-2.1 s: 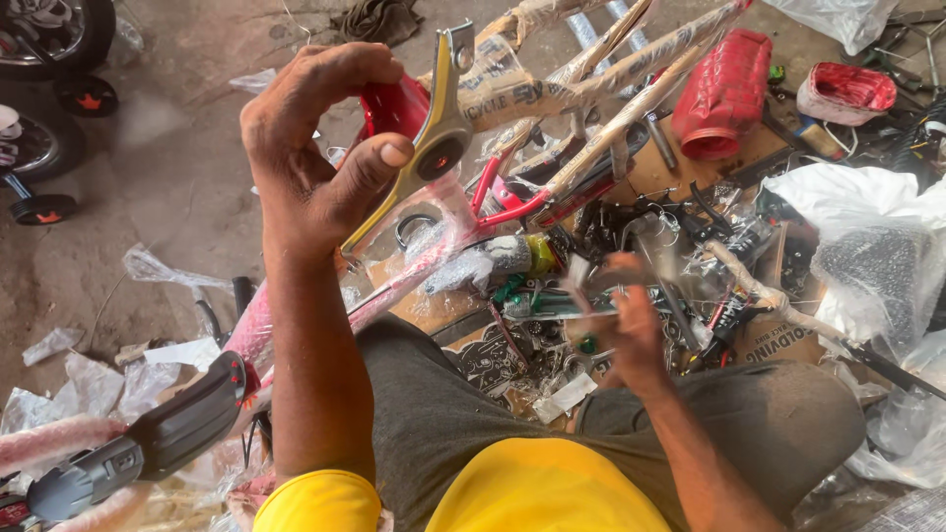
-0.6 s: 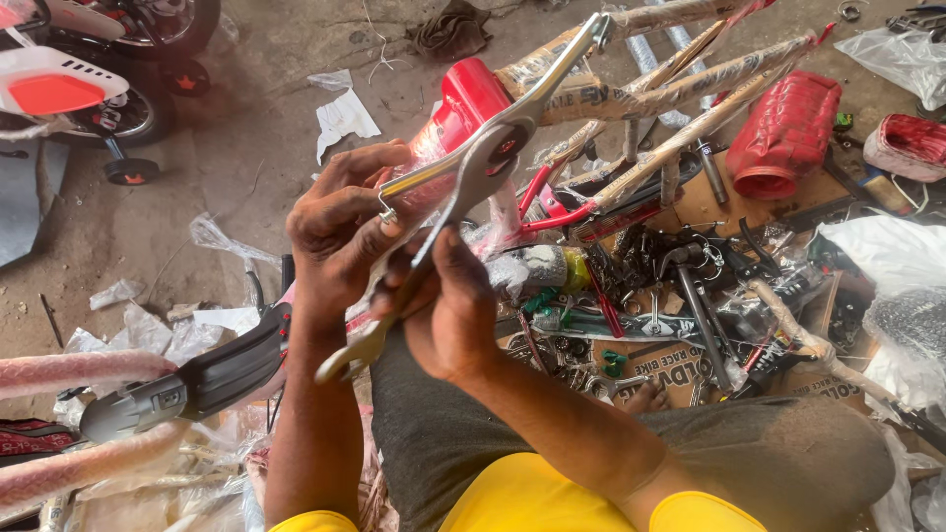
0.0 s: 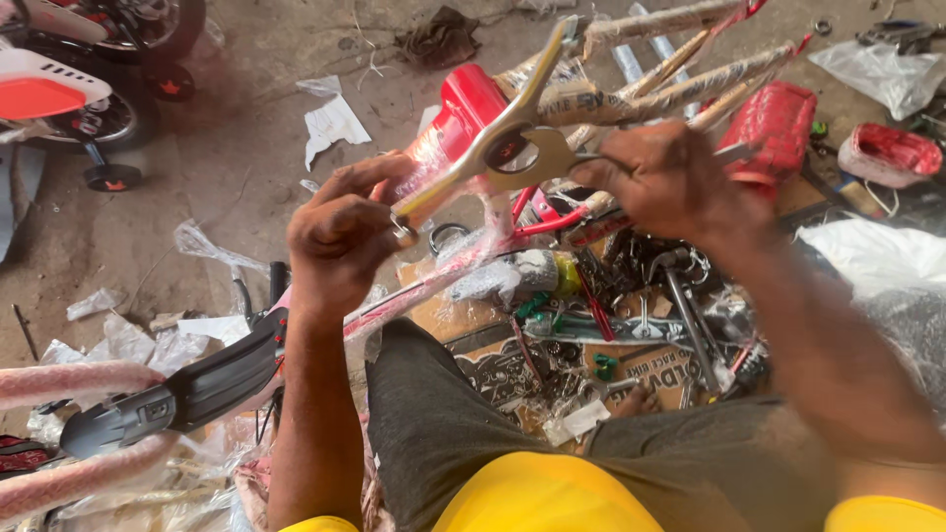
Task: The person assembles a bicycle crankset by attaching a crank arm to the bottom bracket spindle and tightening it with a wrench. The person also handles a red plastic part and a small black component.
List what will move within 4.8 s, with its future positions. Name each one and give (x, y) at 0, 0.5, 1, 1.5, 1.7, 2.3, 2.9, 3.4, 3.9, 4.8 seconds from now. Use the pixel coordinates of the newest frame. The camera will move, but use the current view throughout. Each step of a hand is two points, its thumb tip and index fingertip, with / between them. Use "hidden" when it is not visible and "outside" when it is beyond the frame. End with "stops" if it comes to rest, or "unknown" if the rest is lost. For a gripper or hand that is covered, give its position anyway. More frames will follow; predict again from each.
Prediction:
large flat double-ended wrench: (618, 160) (607, 159) (638, 129) (684, 18) (651, 141) (491, 278) (334, 218) (336, 215) (369, 223) (393, 228)
left hand: (419, 238)/(401, 223) (450, 212)/(416, 162) (428, 203)/(430, 162) (416, 214)/(407, 176) (411, 236)/(390, 168) (448, 298)/(417, 251) (346, 218)/(338, 225) (362, 210)/(333, 227) (389, 219)/(348, 244) (401, 235)/(375, 252)
right hand: (580, 177)/(608, 175) (562, 178)/(604, 174) (575, 160)/(628, 142) (703, 61)/(695, 63) (635, 161)/(624, 152) (514, 267)/(498, 266) (549, 106)/(560, 88) (541, 107)/(558, 88) (573, 68)/(582, 90) (532, 194)/(553, 158)

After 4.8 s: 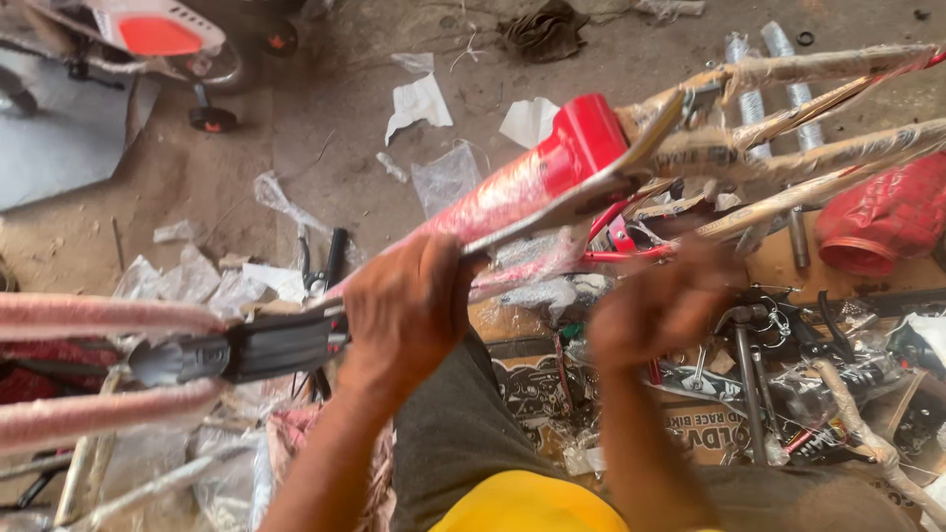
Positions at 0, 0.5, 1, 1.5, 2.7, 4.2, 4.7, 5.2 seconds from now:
large flat double-ended wrench: (473, 247) (369, 347) (437, 337) (471, 298) (609, 432) outside outside outside
yellow and grey V-shaped bracket: (613, 180) (618, 179) (623, 185) (611, 186) (608, 178) (608, 178) (607, 168) (597, 155)
red plastic-wrapped bicycle frame: (569, 244) (569, 244) (569, 244) (569, 244) (569, 244) (582, 235) (599, 250) (590, 262)
left hand: (480, 257)/(449, 266) (450, 287)/(439, 294) (469, 323)/(456, 320) (471, 314)/(465, 299) (538, 399)/(546, 387) (479, 167)/(478, 166) (592, 177)/(548, 78) (587, 138)/(554, 123)
right hand: (630, 243)/(665, 211) (527, 237)/(634, 176) (533, 214)/(619, 168) (523, 218)/(617, 171) (579, 345)/(572, 339) (694, 145)/(691, 143) (720, 106)/(729, 78) (802, 120)/(821, 85)

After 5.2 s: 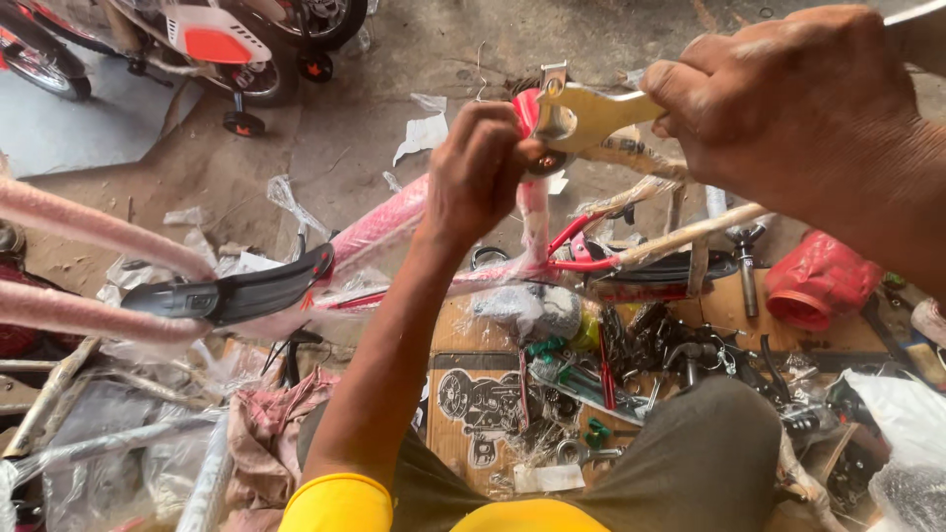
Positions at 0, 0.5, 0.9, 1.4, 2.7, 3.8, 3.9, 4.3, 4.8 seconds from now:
large flat double-ended wrench: (732, 83) (563, 351) (520, 398) (501, 407) stops
red-handled pliers: hidden hidden hidden hidden (571, 361) (671, 151) (699, 136) (699, 120) (673, 95)
yellow and grey V-shaped bracket: (547, 152) hidden hidden hidden hidden (567, 145) (560, 154) (564, 120) (565, 121)
red plastic-wrapped bicycle frame: (535, 236) (509, 297) (509, 297) (509, 297) (509, 297) (536, 245) (535, 242) (548, 232) (556, 218)
right hand: (677, 122)/(684, 96) (556, 361)/(555, 342) (525, 402)/(513, 384) (525, 378)/(531, 359) (544, 398)/(525, 360) (661, 222)/(646, 164) (689, 211)/(672, 158) (726, 166)/(700, 99) (688, 111)/(659, 68)

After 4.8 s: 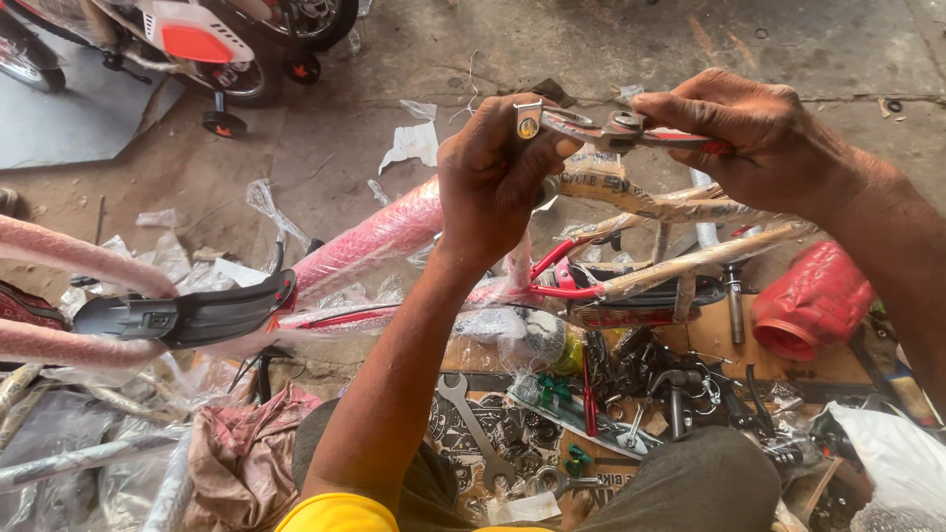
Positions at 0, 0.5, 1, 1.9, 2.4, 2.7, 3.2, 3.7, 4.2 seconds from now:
red-handled pliers: (650, 136) (652, 116) (658, 116) (659, 123) (658, 134) (652, 249) (671, 212) (695, 172) (736, 187)
yellow and grey V-shaped bracket: (532, 163) (541, 184) (543, 184) (546, 187) (541, 186) (527, 195) stops
left hand: (563, 139)/(551, 117) (564, 138)/(553, 122) (569, 138)/(554, 140) (570, 134)/(560, 139) (554, 133)/(558, 131) (451, 117)/(519, 101) (449, 104)/(531, 105) (444, 103)/(531, 101) (434, 101)/(528, 98)
right hand: (668, 152)/(635, 109) (651, 121)/(652, 101) (671, 148)/(668, 158) (651, 160)/(661, 173) (661, 182)/(658, 206) (660, 285)/(639, 245) (714, 230)/(676, 190) (717, 225)/(673, 190) (722, 249)/(664, 207)

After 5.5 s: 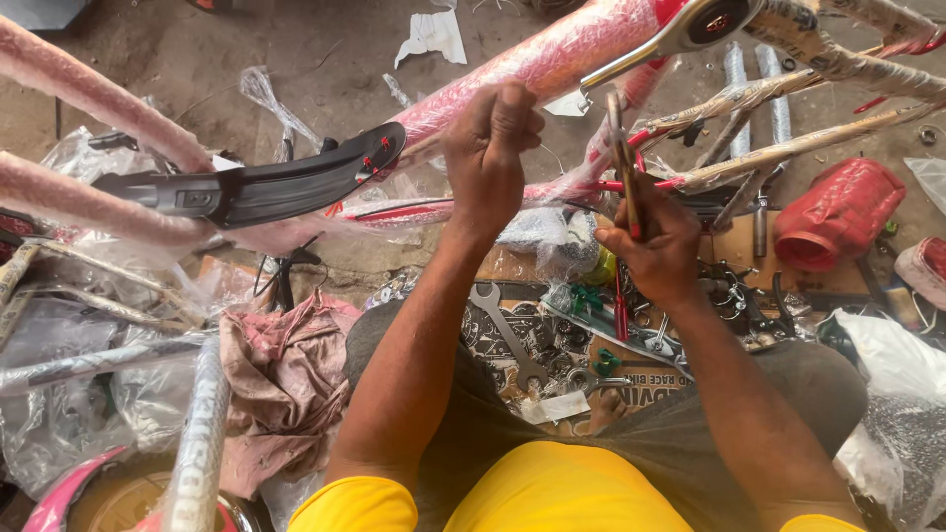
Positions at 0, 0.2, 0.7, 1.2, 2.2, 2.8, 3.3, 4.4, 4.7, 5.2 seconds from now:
red-handled pliers: (628, 180) (624, 183) (683, 167) (606, 247) hidden (588, 306) stops
black metal spindle: hidden hidden hidden hidden hidden (631, 262) (624, 274) (639, 219) (609, 197) (576, 179)
brownish plastic wrapper: hidden hidden hidden hidden hidden (631, 264) (621, 275) (634, 265) (613, 258) (591, 287)
left hand: (513, 92)/(535, 99) (534, 98)/(545, 115) (545, 99)/(560, 116) (560, 121)/(575, 139) (617, 273)/(600, 262) (602, 257)/(591, 249) (596, 260)/(596, 247) (645, 207)/(649, 210) (613, 174)/(620, 186) (564, 140)/(598, 147)
right hand: (608, 226)/(627, 180) (605, 228)/(615, 186) (615, 214)/(628, 187) (567, 252)/(577, 238) (621, 312)/(629, 305) (630, 281)/(634, 283) (653, 268)/(652, 267) (549, 329)/(552, 317) (631, 253)/(595, 256) (605, 295)/(615, 295)

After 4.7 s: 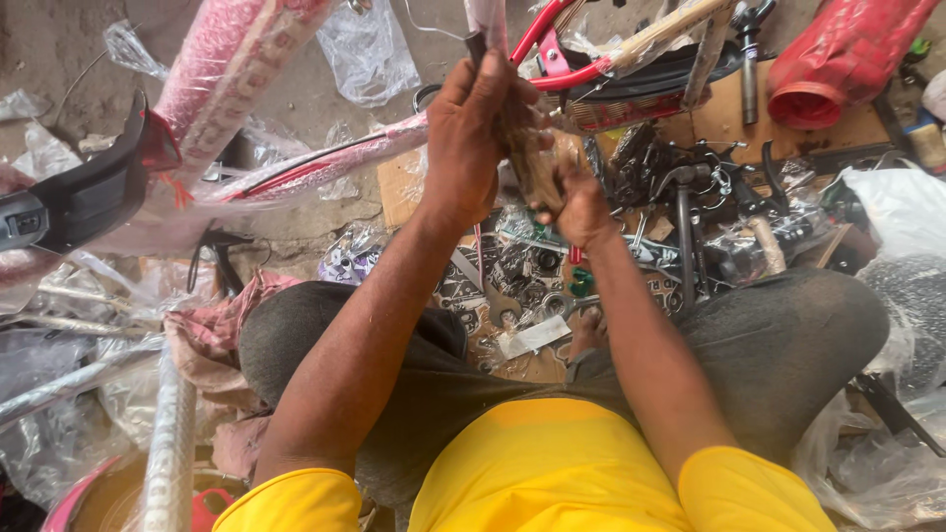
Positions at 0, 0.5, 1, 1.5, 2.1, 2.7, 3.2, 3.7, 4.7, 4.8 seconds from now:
black metal spindle: (500, 96) (439, 85) (498, 169) (556, 167) (569, 164) (573, 134) outside outside stops
brownish plastic wrapper: (538, 170) (543, 201) hidden hidden hidden hidden hidden hidden hidden hidden
small black bearing cup: hidden hidden (581, 164) (595, 145) (596, 138) (581, 129) hidden hidden outside outside
left hand: (492, 64)/(513, 78) (400, 32)/(458, 30) (507, 146)/(512, 146) (549, 192)/(558, 182) (553, 183)/(565, 185) (561, 148)/(544, 140) outside outside outside outside
right hand: (567, 155)/(532, 166) (559, 207)/(572, 203) (605, 149)/(589, 138) (617, 133)/(606, 132) (616, 138)/(612, 112) (599, 134)/(609, 84) unknown

